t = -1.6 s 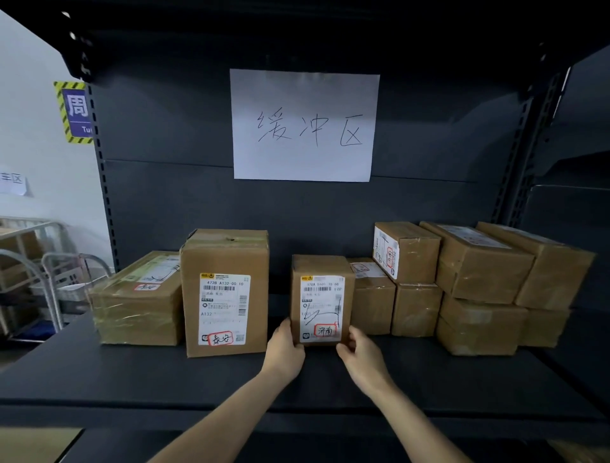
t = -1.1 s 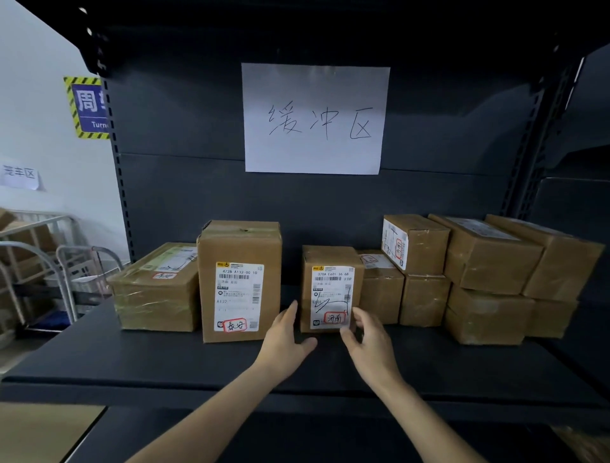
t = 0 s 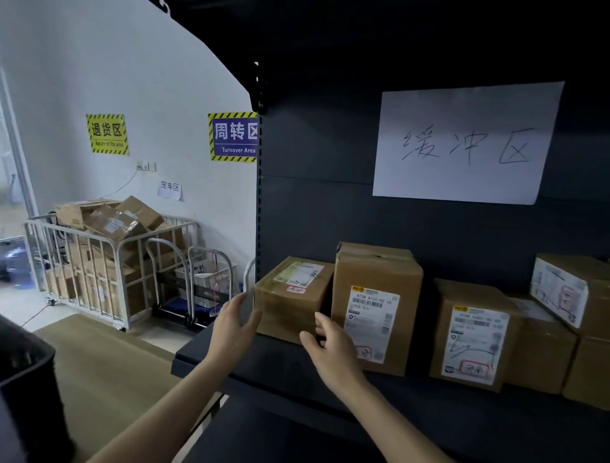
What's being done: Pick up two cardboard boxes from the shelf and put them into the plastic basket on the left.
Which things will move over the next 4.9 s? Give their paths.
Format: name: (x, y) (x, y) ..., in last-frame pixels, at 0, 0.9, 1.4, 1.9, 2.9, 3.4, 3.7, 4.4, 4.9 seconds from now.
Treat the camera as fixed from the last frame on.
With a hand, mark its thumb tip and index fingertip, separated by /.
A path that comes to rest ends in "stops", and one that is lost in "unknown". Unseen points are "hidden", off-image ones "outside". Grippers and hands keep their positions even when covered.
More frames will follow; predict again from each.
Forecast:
cardboard box with yellowish tape: (294, 298) (283, 283) (292, 300) (289, 299) (289, 299) (289, 299) (289, 295) (277, 295) (146, 341)
large cardboard box with white label: (376, 307) (376, 307) (376, 307) (376, 307) (370, 310) (369, 311) (366, 307) (359, 291) (274, 306)
left hand: (260, 308)/(246, 291) (256, 327)/(253, 311) (267, 356)/(257, 326) (364, 350)/(340, 305) (336, 371)/(311, 323) (265, 357)/(242, 315) (270, 355)/(257, 313) (244, 354)/(240, 313) (132, 407)/(122, 356)
right hand: (300, 328)/(314, 304) (302, 337)/(305, 314) (311, 361)/(319, 330) (395, 357)/(409, 326) (381, 356)/(391, 324) (379, 372)/(390, 328) (375, 362)/(381, 326) (384, 336)/(383, 310) (304, 353)/(306, 331)

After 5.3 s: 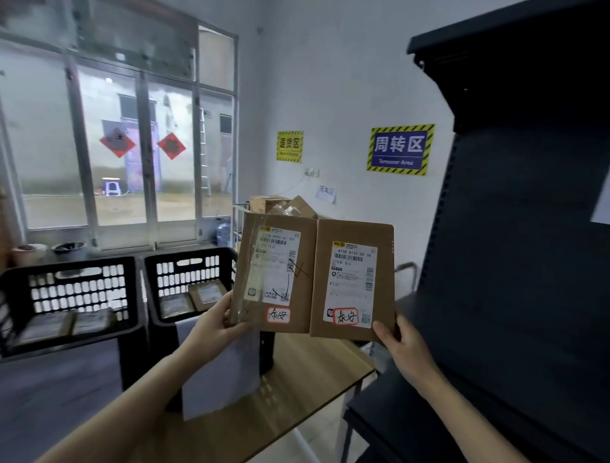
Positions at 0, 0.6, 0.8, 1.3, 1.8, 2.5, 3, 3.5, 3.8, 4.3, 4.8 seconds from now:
cardboard box with yellowish tape: (274, 273) (71, 259) (24, 262) outside outside (20, 329) (26, 350) (27, 352) (27, 350) (27, 352) (22, 339)
large cardboard box with white label: (352, 280) (190, 260) (147, 258) (97, 260) (76, 280) (92, 322) (93, 342) (91, 343) (91, 344) (91, 343) (84, 331)
left hand: (252, 326)/(252, 292) (79, 316)/(79, 289) (28, 322)/(26, 294) outside outside outside/(3, 363) outside/(2, 393) (17, 385)/(22, 357) (11, 389)/(30, 351) (17, 389)/(35, 352) (40, 353)/(36, 326)
right hand: (372, 323)/(371, 307) (206, 293)/(212, 276) (167, 289)/(169, 273) (117, 281)/(119, 274) (96, 292)/(103, 282) (114, 329)/(107, 331) (111, 348)/(111, 352) (88, 359)/(92, 335) (84, 365)/(84, 346) (86, 362)/(83, 344) (78, 344)/(91, 326)

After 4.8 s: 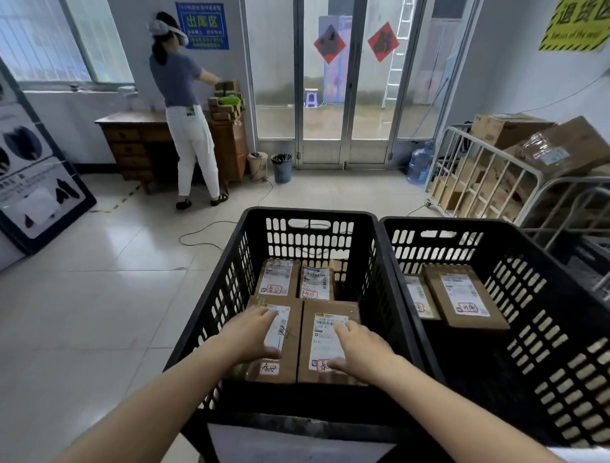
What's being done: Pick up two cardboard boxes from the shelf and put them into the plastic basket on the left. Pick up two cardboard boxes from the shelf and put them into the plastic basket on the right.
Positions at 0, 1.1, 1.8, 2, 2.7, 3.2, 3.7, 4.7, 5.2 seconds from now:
cardboard box with yellowish tape: (271, 338) (249, 347) hidden hidden hidden hidden hidden hidden hidden
large cardboard box with white label: (330, 341) (339, 368) (339, 368) hidden hidden hidden hidden hidden hidden
left hand: (285, 353)/(279, 304) (378, 380)/(375, 316) outside unknown
right hand: (323, 360)/(333, 326) (480, 452)/(515, 396) unknown

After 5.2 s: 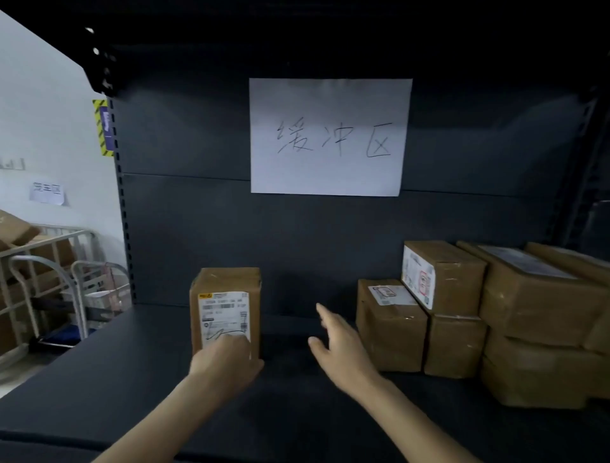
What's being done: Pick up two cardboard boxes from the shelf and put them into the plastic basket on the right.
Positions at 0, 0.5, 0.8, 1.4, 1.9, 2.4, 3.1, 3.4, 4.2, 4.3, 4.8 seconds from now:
small cardboard box with scribbled label: (226, 313) (230, 317) (230, 317) (230, 317) (230, 317) (231, 318) (248, 300) (255, 313) (54, 378) outside hidden
narrow cardboard box with wraparound label: (391, 324) (391, 321) (370, 322) (327, 315) (300, 312) (294, 311) (314, 298) (322, 307) (188, 332) (127, 348) outside
left hand: (259, 353)/(246, 359) (383, 310)/(381, 318) (356, 310)/(353, 313) (308, 356)/(303, 329) (205, 369)/(196, 352) (214, 366)/(212, 318) (231, 336)/(228, 309) (238, 347)/(232, 318) (23, 429)/(27, 384) outside unknown
right hand: (308, 333)/(316, 296) (406, 340)/(415, 313) (382, 320)/(380, 316) (336, 352)/(343, 331) (308, 349)/(318, 317) (295, 353)/(299, 316) (321, 318)/(323, 308) (330, 326)/(334, 303) (194, 356)/(202, 339) (133, 376)/(139, 362) outside

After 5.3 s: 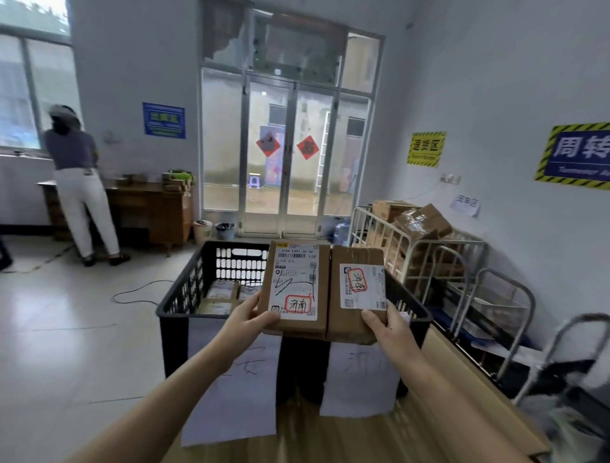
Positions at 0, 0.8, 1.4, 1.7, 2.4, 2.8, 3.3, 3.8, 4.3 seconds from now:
small cardboard box with scribbled label: (295, 288) (328, 248) (335, 290) (338, 309) (320, 327) (322, 326) (321, 328) (323, 323) (329, 313)
narrow cardboard box with wraparound label: (357, 294) (364, 253) (364, 292) (362, 317) (347, 327) (349, 327) (348, 327) (350, 323) (356, 311)
left hand: (280, 313)/(283, 295) (317, 268)/(310, 258) (325, 310)/(322, 304) (326, 327)/(327, 322) (320, 340)/(297, 328) (321, 338)/(305, 315) (313, 329)/(310, 317) (318, 327)/(313, 314) (337, 313)/(330, 297)
right hand: (361, 308)/(364, 292) (367, 263)/(368, 257) (365, 304)/(367, 300) (366, 328)/(367, 327) (353, 335)/(351, 330) (353, 334)/(354, 318) (350, 334)/(340, 317) (349, 326)/(343, 312) (356, 314)/(352, 297)

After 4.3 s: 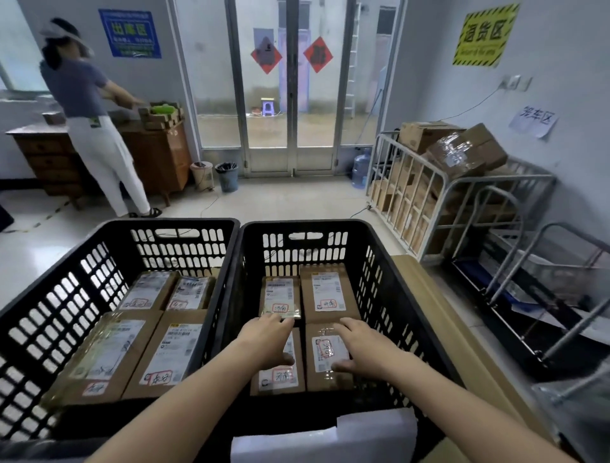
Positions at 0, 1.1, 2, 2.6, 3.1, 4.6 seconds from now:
small cardboard box with scribbled label: (279, 361) (223, 413) hidden hidden hidden hidden
narrow cardboard box with wraparound label: (328, 356) (283, 414) hidden hidden hidden hidden
left hand: (295, 358)/(291, 320) outside unknown
right hand: (328, 363)/(329, 320) outside unknown

